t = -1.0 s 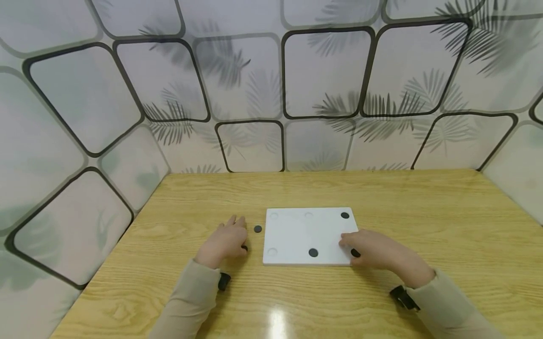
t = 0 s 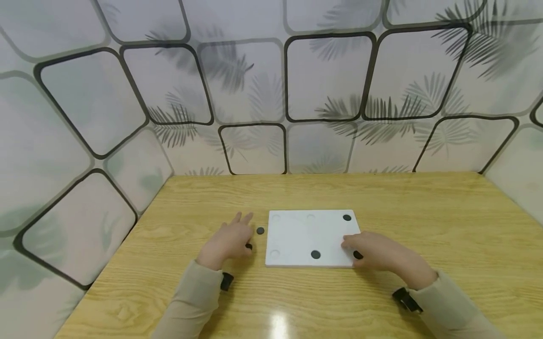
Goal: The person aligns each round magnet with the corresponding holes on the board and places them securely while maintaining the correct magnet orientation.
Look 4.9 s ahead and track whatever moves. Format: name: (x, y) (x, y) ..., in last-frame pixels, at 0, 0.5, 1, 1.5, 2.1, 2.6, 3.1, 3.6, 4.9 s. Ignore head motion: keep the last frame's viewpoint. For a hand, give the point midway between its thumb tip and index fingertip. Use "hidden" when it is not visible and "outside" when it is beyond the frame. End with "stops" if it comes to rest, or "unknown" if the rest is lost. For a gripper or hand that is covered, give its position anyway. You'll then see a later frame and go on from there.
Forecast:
round black magnet: (249, 246) (251, 246) (256, 245) (261, 243) (269, 241) (275, 239) (279, 236) (283, 234) (294, 234)
left hand: (245, 249) (246, 250) (251, 248) (257, 247) (264, 244) (270, 242) (275, 240) (279, 237) (290, 237)

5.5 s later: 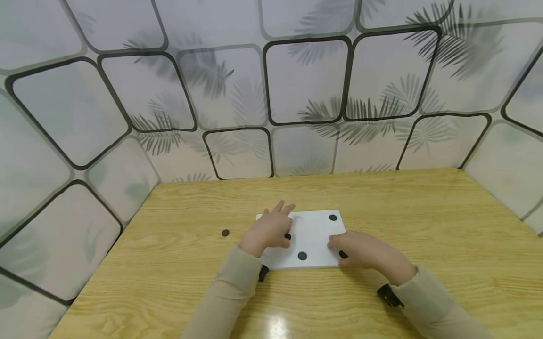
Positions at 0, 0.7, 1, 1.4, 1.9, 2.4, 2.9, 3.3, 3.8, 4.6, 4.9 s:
round black magnet: (288, 236) (292, 234) (295, 234) (298, 233) (300, 233) (302, 232) (304, 230) (306, 228) (306, 227) (301, 221) (300, 217)
left hand: (283, 239) (287, 238) (291, 238) (294, 237) (295, 236) (297, 235) (300, 233) (302, 232) (303, 230) (298, 223) (297, 220)

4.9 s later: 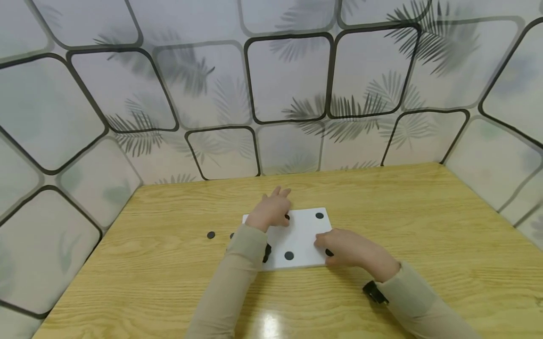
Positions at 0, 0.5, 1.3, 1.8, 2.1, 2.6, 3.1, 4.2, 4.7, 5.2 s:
left hand: (283, 220) (282, 216) (283, 218) (283, 218) (283, 218) (283, 218) (283, 218) (289, 213) stops

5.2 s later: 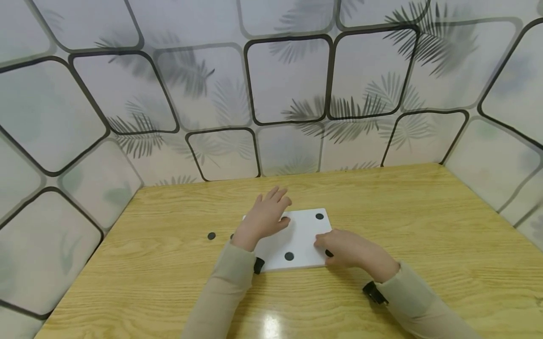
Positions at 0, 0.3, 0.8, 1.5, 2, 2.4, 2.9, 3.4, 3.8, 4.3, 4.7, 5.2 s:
left hand: (289, 212) (288, 212) (285, 217) (273, 224) (264, 226) (253, 229) (241, 230) (234, 229) (228, 229) (223, 231) (219, 234) (215, 235)

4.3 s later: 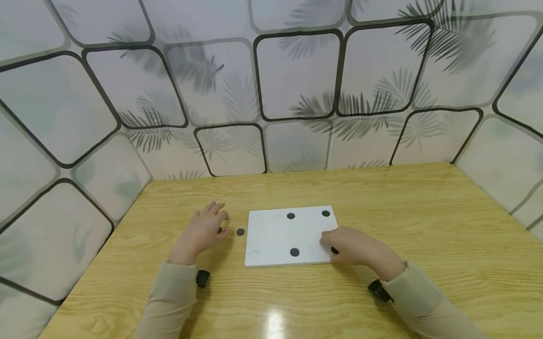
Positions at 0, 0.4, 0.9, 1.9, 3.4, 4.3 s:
round black magnet: (219, 230) (219, 230) (219, 230) (218, 230) (217, 239) (226, 240)
left hand: (230, 227) (226, 229) (222, 230) (220, 232) (215, 242) (226, 245)

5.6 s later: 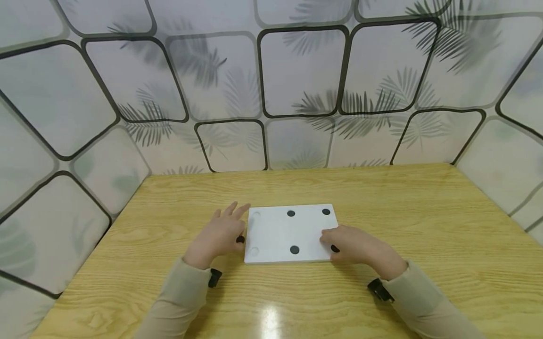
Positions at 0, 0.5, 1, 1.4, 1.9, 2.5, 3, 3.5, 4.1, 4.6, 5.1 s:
round black magnet: (240, 239) (244, 239) (250, 244) (253, 247) stops
left hand: (239, 244) (242, 244) (246, 248) (248, 250) (248, 251) (248, 252) (249, 254) (249, 254) (249, 255) (248, 250) (244, 242)

